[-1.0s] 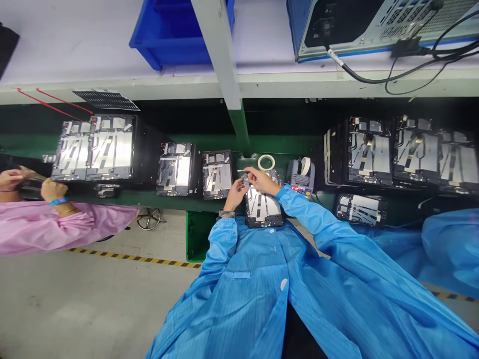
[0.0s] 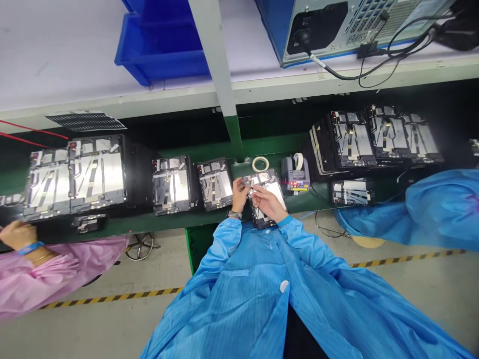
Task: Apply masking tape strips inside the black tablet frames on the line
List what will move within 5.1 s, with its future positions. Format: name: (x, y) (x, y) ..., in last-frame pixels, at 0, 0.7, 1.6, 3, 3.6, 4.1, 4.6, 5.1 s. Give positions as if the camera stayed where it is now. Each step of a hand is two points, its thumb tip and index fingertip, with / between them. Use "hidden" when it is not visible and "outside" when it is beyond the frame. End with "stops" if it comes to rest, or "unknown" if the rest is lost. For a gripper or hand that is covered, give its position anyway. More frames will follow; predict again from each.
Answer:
right hand: (256, 194)/(252, 186) (259, 182)/(255, 183) (253, 184)/(251, 176) (258, 183)/(252, 185) (259, 180)/(250, 182) (260, 187)/(256, 183) (258, 192)/(250, 186) (258, 194)/(251, 189)

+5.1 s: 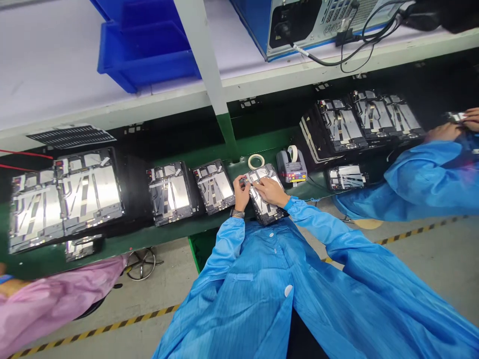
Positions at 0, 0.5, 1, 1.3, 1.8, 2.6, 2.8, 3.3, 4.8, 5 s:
right hand: (259, 189)/(252, 185) (259, 192)/(252, 188) (260, 189)/(253, 186) (255, 183)/(253, 183) (255, 182)/(252, 182) (258, 182)/(251, 182) (258, 181)/(252, 181) (258, 180)/(250, 179) (253, 179)/(250, 179) (254, 178)/(253, 179)

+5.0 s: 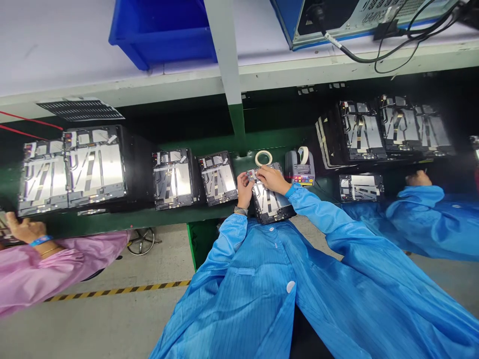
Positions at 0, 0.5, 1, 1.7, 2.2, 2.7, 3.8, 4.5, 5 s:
black tablet frame with silver panel: (270, 194) (270, 194) (270, 194) (270, 194) (270, 193) (262, 192) (215, 179) stops
left hand: (254, 179)/(246, 173) (253, 180)/(246, 173) (253, 179)/(246, 173) (252, 177)/(247, 174) (255, 179)/(246, 172) (256, 200)/(250, 190) (253, 193)/(250, 191) (252, 186)/(248, 182) (282, 176)/(276, 164)
right hand: (259, 176)/(257, 177) (259, 178)/(257, 180) (262, 181)/(254, 178) (266, 182)/(256, 178) (282, 183)/(277, 175) (274, 197)/(276, 184) (308, 186)/(309, 190) (299, 186)/(305, 190) (296, 181)/(303, 173)

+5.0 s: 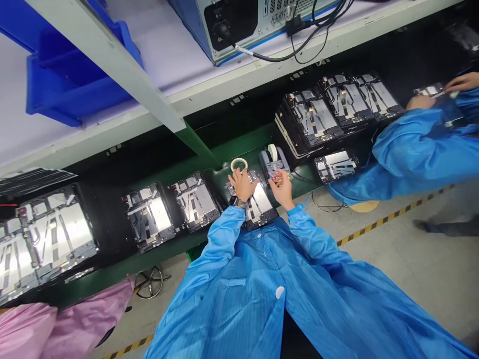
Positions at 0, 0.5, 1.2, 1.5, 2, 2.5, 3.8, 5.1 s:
short masking tape strip: (272, 179) (249, 176) (248, 176) (247, 176) hidden hidden hidden hidden
left hand: (257, 179)/(248, 169) (254, 180)/(246, 172) (254, 179)/(245, 173) (253, 180)/(245, 174) (252, 181)/(245, 173) (254, 180)/(245, 174) (230, 195)/(224, 189) (233, 190)/(231, 189)
right hand: (270, 180)/(274, 170) (257, 176)/(251, 159) (259, 171)/(250, 160) (254, 179)/(246, 166) (254, 180)/(245, 168) (255, 180)/(243, 168) (238, 189)/(229, 183) (238, 188)/(228, 183)

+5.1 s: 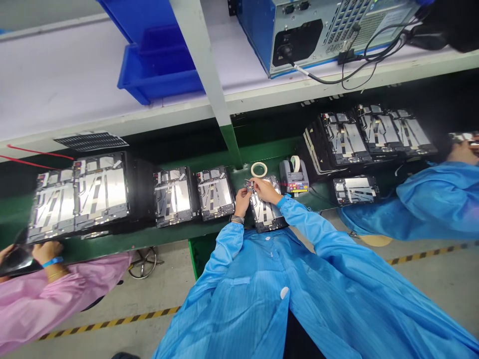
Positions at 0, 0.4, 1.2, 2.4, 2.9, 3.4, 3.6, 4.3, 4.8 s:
black tablet frame with silver panel: (266, 204) (266, 204) (266, 204) (266, 204) (266, 205) (222, 195) (213, 191) stops
left hand: (251, 190)/(249, 189) (251, 191)/(245, 185) (251, 193)/(250, 186) (250, 190)/(252, 187) (253, 198)/(247, 190) (215, 197)/(204, 191) (211, 196)/(199, 190) (255, 196)/(255, 189) (265, 190)/(261, 182)
right hand: (257, 190)/(249, 182) (257, 195)/(254, 192) (257, 189)/(254, 191) (260, 196)/(252, 190) (280, 203)/(281, 197) (239, 202)/(238, 190) (228, 202)/(227, 193) (298, 194)/(300, 198) (299, 198)/(305, 199)

